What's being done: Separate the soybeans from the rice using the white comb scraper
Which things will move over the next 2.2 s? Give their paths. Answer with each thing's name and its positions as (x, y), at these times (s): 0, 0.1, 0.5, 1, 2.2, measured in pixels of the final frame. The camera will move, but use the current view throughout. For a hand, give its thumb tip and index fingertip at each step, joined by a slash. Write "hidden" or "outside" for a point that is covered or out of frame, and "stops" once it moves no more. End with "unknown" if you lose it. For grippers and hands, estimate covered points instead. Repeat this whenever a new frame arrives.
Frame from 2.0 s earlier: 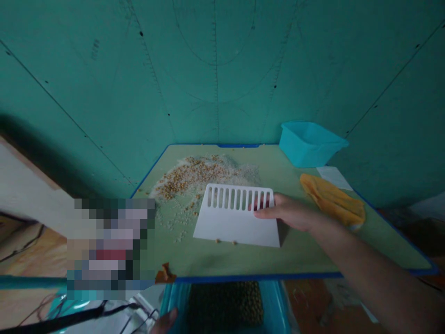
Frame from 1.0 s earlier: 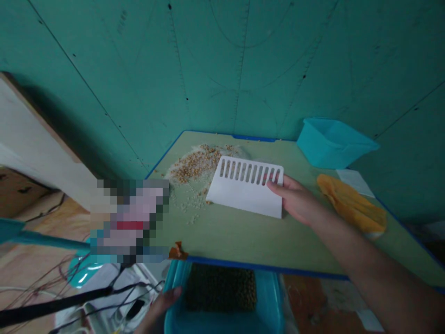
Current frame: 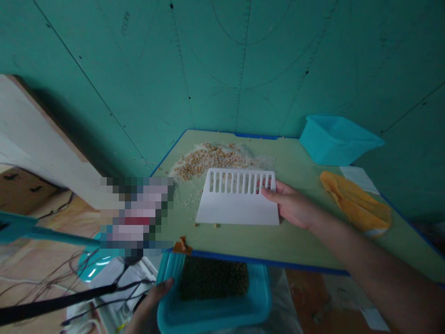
white comb scraper: (239, 197) (238, 198) (245, 198) (259, 210) (231, 203)
teal plastic tub containing beans: (214, 289) (214, 289) (221, 291) (225, 292) (207, 290)
left hand: (168, 279)/(179, 267) (168, 278)/(178, 268) (178, 280)/(188, 267) (182, 278)/(192, 262) (164, 281)/(173, 260)
right hand: (257, 190)/(255, 185) (257, 192)/(253, 187) (263, 192)/(261, 189) (280, 213)/(277, 210) (254, 198)/(253, 198)

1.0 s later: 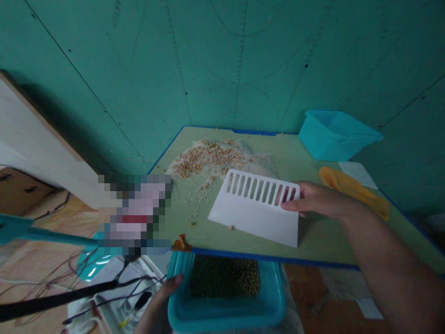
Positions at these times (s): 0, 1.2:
white comb scraper: (259, 206) (230, 200)
teal plastic tub containing beans: (226, 288) (207, 286)
left hand: (183, 275)/(192, 260) (164, 279)/(173, 258)
right hand: (280, 209)/(277, 206) (254, 194)/(253, 194)

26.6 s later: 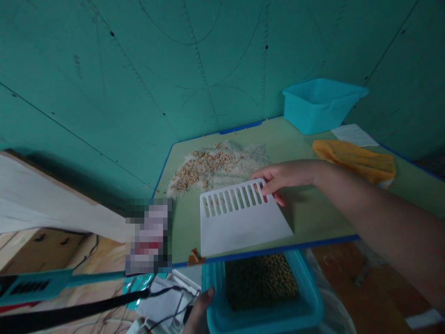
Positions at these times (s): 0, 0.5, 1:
white comb scraper: (241, 218) (235, 161) (230, 175)
right hand: (261, 198)/(260, 194) (257, 148)/(257, 148) (247, 160)/(249, 162)

